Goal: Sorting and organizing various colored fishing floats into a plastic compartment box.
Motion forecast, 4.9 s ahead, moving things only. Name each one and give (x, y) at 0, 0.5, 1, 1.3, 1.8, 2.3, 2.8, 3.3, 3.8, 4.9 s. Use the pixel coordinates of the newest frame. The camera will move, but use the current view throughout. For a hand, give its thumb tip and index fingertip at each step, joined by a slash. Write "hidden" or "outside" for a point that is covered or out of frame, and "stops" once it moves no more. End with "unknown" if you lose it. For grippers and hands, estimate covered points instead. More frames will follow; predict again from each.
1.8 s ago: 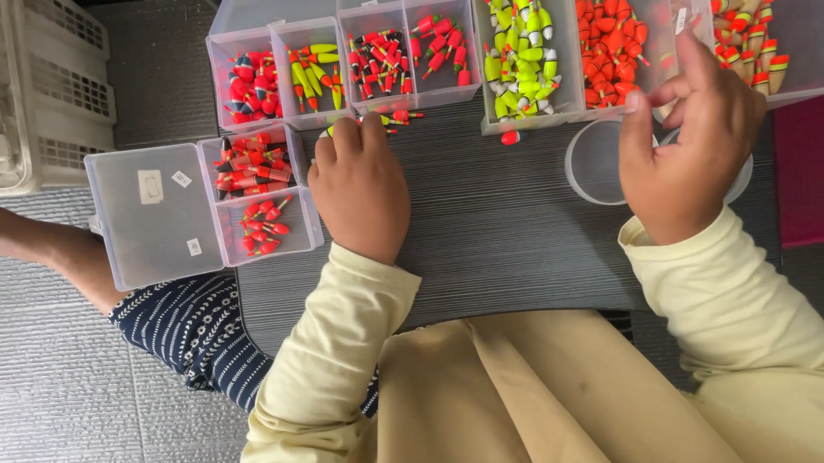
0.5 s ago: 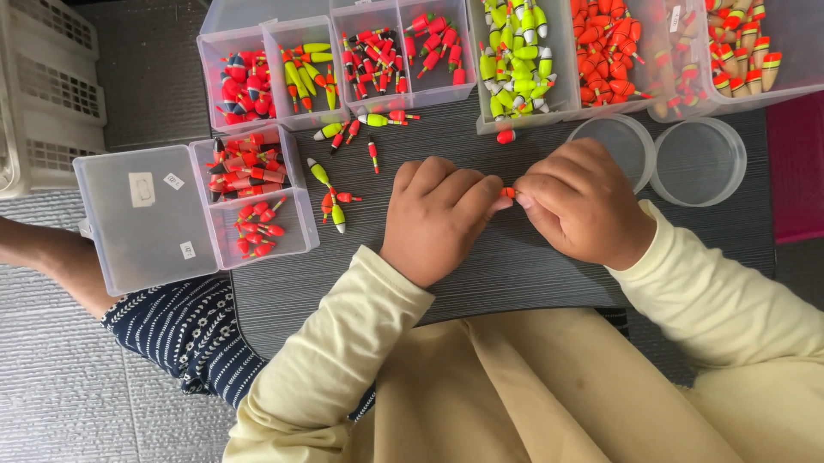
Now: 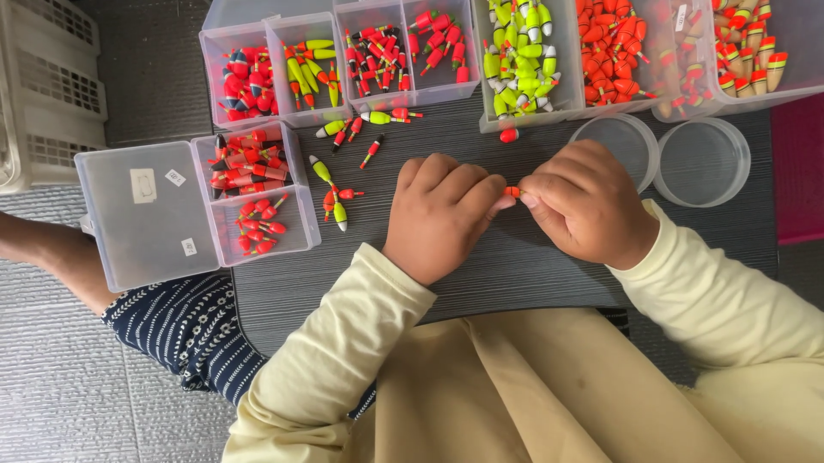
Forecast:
slim red and black float: (372, 150) (372, 150) (372, 150) (372, 150) (372, 150) (392, 151) (410, 151) (516, 191) (515, 199) (513, 198)
left hand: (512, 195)/(503, 180) (516, 199)/(504, 180) (514, 199)/(504, 181) (514, 200)/(516, 178) (517, 200)/(514, 179) (392, 160)/(393, 139) (397, 153)/(391, 150) (508, 190)/(502, 182) (506, 195)/(500, 187) (504, 198)/(495, 193)
right hand: (527, 187)/(517, 191) (529, 187)/(517, 185) (527, 190)/(519, 188) (527, 189)/(519, 184) (528, 190)/(522, 185) (610, 110)/(619, 119) (559, 144)/(564, 134) (519, 184)/(515, 176) (515, 199)/(519, 189) (511, 198)/(513, 186)

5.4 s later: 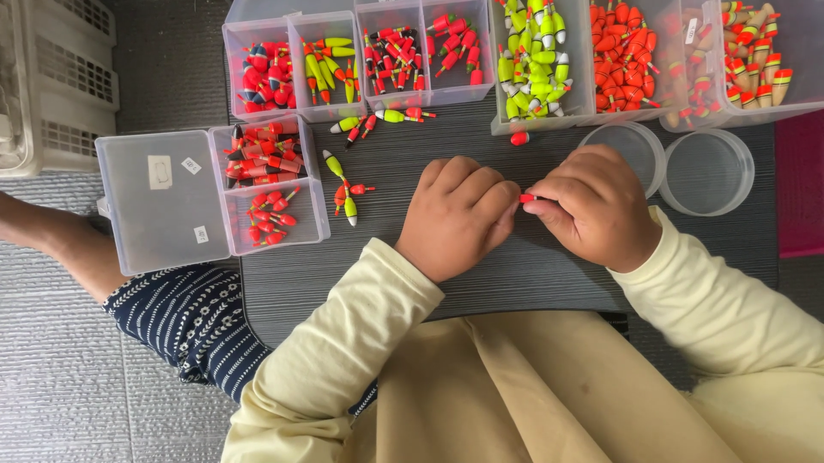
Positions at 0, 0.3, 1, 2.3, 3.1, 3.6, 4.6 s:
yellow and white float: (391, 116) (391, 116) (391, 116) (381, 119) (516, 161) (520, 192) (520, 188)
left hand: (520, 199)/(509, 192) (518, 199)/(511, 190) (517, 198)/(513, 188) (498, 195)/(497, 181) (471, 173)/(488, 174) (523, 196)/(520, 186) (518, 191)/(514, 180)
right hand: (524, 201)/(528, 188) (523, 199)/(526, 185) (521, 202)/(528, 180) (401, 126)/(407, 116) (540, 172)/(540, 163) (539, 198)/(531, 190) (540, 191)/(533, 191)

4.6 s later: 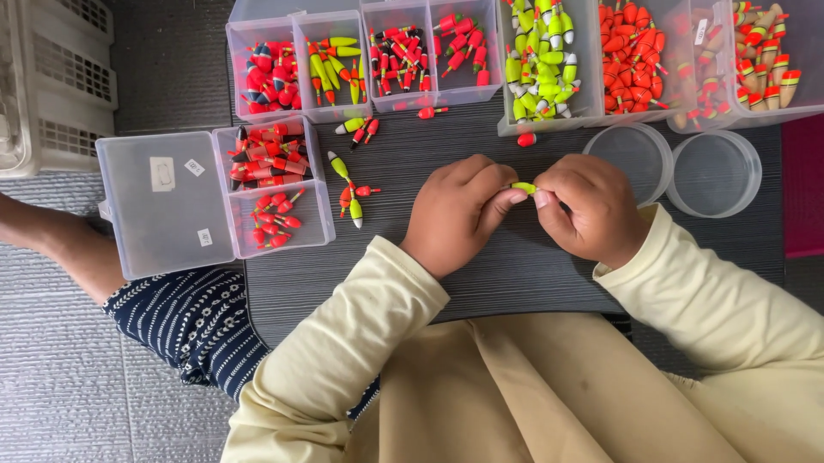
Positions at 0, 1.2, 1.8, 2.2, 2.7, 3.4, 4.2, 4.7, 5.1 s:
small red float with stem: (429, 112) (429, 112) (429, 112) (429, 112) (458, 129) (505, 156) (522, 184) stops
left hand: (522, 191)/(517, 180) (521, 187)/(518, 170) (520, 185)/(517, 171) (521, 184)/(517, 159) (450, 153)/(424, 102) (495, 153)/(500, 142) (522, 184)/(520, 172) (526, 186)/(524, 171) (527, 189)/(516, 175)
right hand: (542, 191)/(535, 191) (548, 186)/(540, 184) (544, 183)/(536, 177) (541, 177)/(534, 175) (595, 135)/(628, 64) (529, 173)/(523, 136) (533, 184)/(530, 186) stops

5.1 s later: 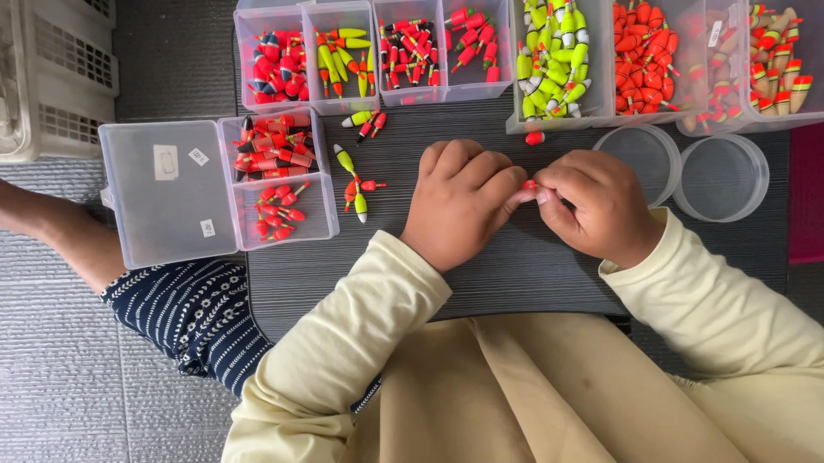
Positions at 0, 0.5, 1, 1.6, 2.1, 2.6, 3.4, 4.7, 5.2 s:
yellow and white float: (360, 206) (360, 206) (360, 206) (360, 206) (360, 206) (360, 206) (360, 206) (518, 193) (522, 196)
yellow and white float: (344, 158) (344, 158) (344, 158) (344, 158) (344, 158) (344, 158) (344, 158) (349, 156) (350, 139)
left hand: (536, 189)/(525, 175) (536, 188)/(529, 170) (537, 188)/(530, 170) (535, 186)/(535, 168) (534, 188)/(534, 167) (537, 191)/(529, 168) (283, 215)/(271, 200) (516, 203)/(507, 187) (529, 203)/(516, 187)
right hand: (542, 185)/(537, 184) (544, 186)/(538, 183) (545, 185)/(536, 182) (547, 184)/(537, 179) (544, 182)/(532, 176) (540, 183)/(534, 176) (524, 195)/(517, 182) (540, 186)/(534, 192) (544, 190)/(540, 201)

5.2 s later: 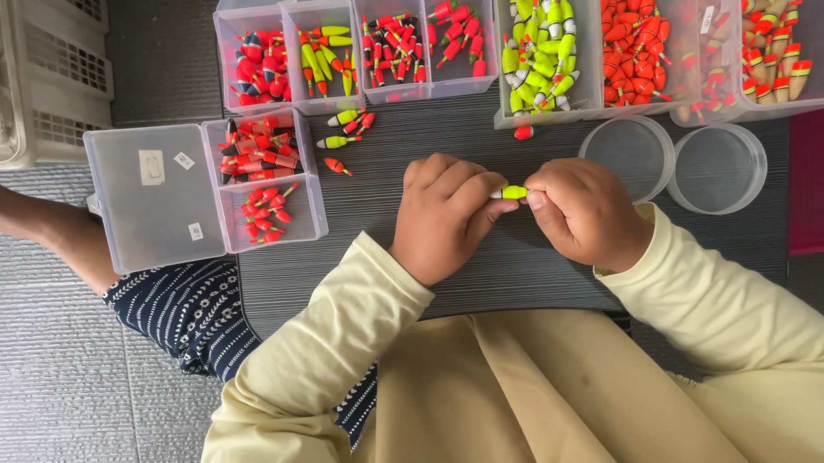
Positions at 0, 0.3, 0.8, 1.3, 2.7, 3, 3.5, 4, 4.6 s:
yellow and white float: (511, 193) (513, 199) (515, 209) (516, 206) (517, 201) (513, 200) (586, 98) hidden hidden
small red float with stem: (356, 186) (356, 186) (356, 186) (356, 186) (356, 186) (356, 186) (437, 174) (452, 176) (495, 185)
left hand: (518, 201)/(505, 184) (514, 204)/(500, 190) (517, 220)/(509, 202) (513, 211)/(512, 192) (516, 208)/(515, 187) (512, 204)/(511, 184) (427, 172)/(429, 137) (430, 176)/(436, 161) (493, 189)/(489, 178)
right hand: (534, 187)/(531, 198) (530, 198)/(528, 201) (535, 207)/(529, 204) (533, 210)/(527, 201) (535, 199)/(524, 193) (535, 199)/(523, 193) (605, 122)/(604, 109) (532, 158)/(524, 139) (506, 187)/(504, 180)

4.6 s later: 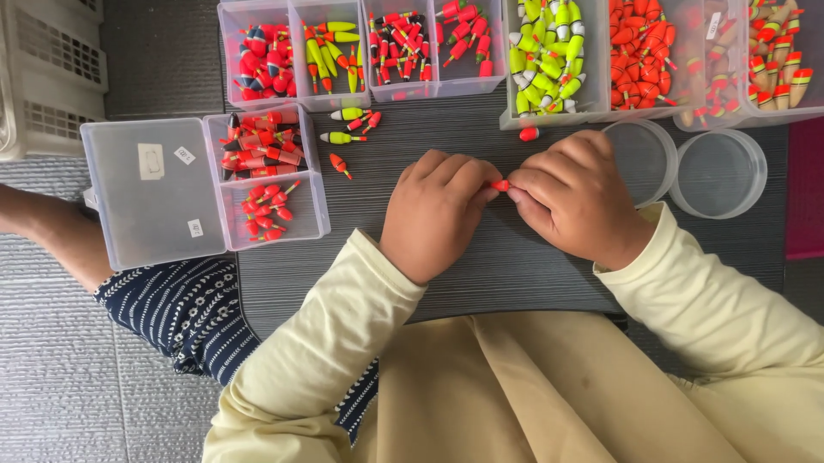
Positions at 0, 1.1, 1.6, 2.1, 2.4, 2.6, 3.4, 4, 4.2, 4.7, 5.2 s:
small red float with stem: (501, 185) (508, 192) (506, 192) (505, 193) (504, 192) (500, 194) (281, 196) hidden hidden hidden hidden
small orange-red float: (337, 162) (337, 162) (337, 162) (337, 162) (337, 162) (337, 162) (337, 162) (416, 179) (442, 184) (506, 198) (513, 187)
left hand: (497, 189)/(493, 177) (510, 196)/(501, 184) (511, 201)/(505, 183) (513, 201)/(504, 182) (512, 200)/(504, 183) (510, 199)/(506, 180) (287, 206)/(275, 188) (352, 165)/(353, 159) (349, 164)/(348, 167) (501, 209)/(505, 198) (508, 186)/(500, 184)
right hand: (510, 187)/(508, 180) (522, 191)/(514, 188) (523, 190)/(514, 187) (523, 189)/(512, 186) (523, 192)/(512, 188) (522, 190)/(512, 188) (510, 198)/(509, 189) (511, 203)/(506, 192) (508, 204)/(505, 194) (510, 203)/(500, 176) (523, 182)/(519, 176)

